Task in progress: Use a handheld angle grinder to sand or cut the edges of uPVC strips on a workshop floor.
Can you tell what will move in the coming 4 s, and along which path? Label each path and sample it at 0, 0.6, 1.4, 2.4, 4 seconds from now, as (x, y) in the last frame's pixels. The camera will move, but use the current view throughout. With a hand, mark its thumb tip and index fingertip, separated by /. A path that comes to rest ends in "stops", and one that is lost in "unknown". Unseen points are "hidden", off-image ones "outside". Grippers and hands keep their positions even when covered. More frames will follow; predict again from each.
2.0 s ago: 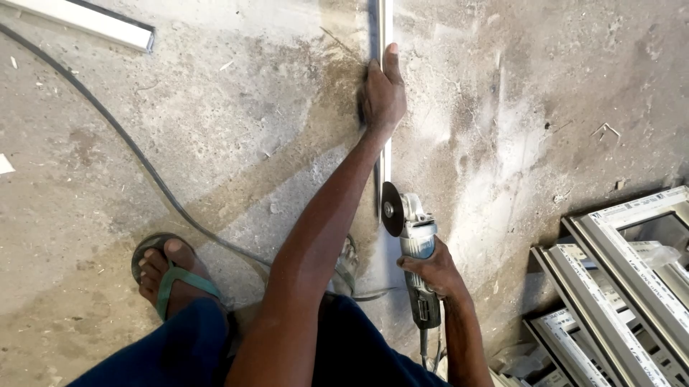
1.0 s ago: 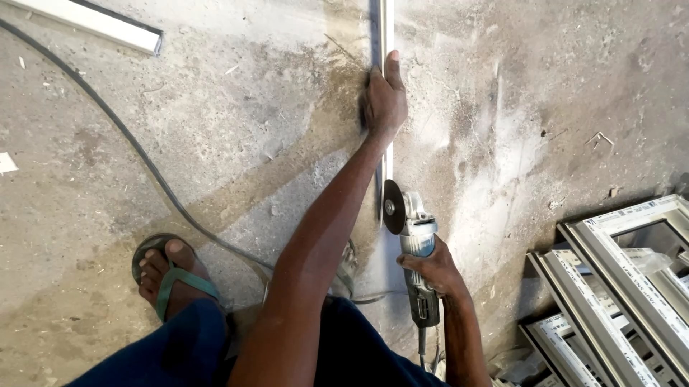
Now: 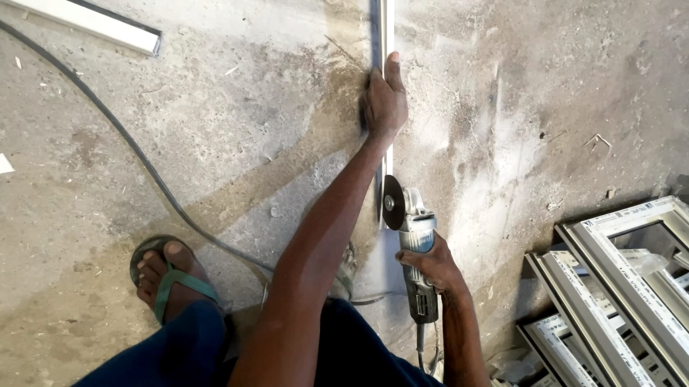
plain white uPVC strip: (388, 94) (386, 93) (385, 93) (386, 95) (391, 38)

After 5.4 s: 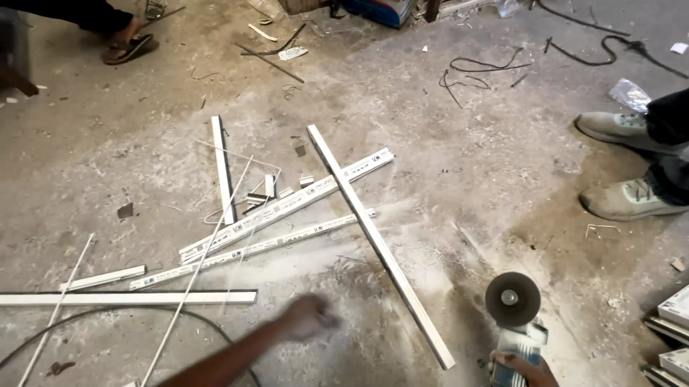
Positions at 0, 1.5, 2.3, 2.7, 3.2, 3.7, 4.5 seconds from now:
angle grinder: (517, 353) outside (502, 338) (497, 328) (504, 324) stops
plain white uPVC strip: (377, 242) (367, 253) (398, 317) (402, 325) stops
left hand: (343, 325)/(327, 322) (381, 280)/(391, 277) (415, 310)/(405, 311) (419, 315)/(408, 324) (421, 316)/(409, 319) (422, 316)/(407, 317) (418, 317)/(408, 328)
right hand: (518, 362)/(508, 359) outside (481, 345)/(509, 335) (480, 336)/(510, 330) (487, 336)/(518, 328) stops

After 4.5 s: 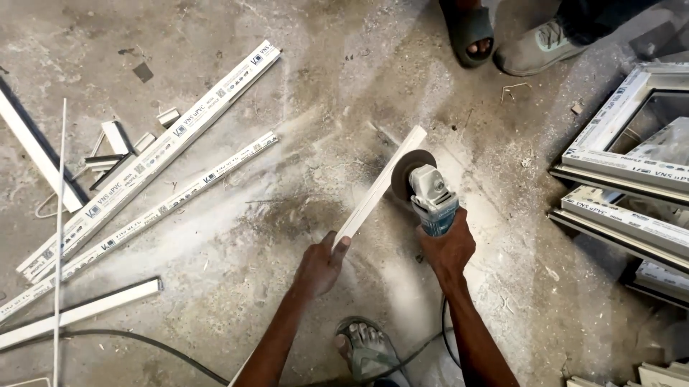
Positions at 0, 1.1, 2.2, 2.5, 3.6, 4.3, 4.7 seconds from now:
angle grinder: (436, 212) (442, 204) (446, 202) stops
left hand: (346, 236)/(340, 242) (347, 250)/(343, 255) (335, 249)/(331, 249) (337, 250)/(331, 248) (336, 250)/(334, 256) stops
right hand: (420, 228)/(451, 210) (426, 221)/(454, 207) (426, 220)/(460, 205) stops

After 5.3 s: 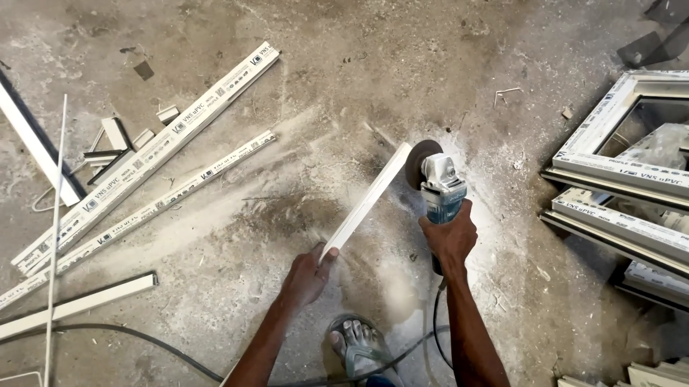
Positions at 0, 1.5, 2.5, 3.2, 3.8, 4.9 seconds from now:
angle grinder: (444, 201) (441, 205) (437, 209) (443, 205) (442, 209) (421, 221)
right hand: (422, 220)/(454, 204) (420, 224)/(453, 209) (417, 228)/(449, 212) (421, 224)/(452, 209) (418, 227)/(449, 214) (405, 240)/(433, 223)

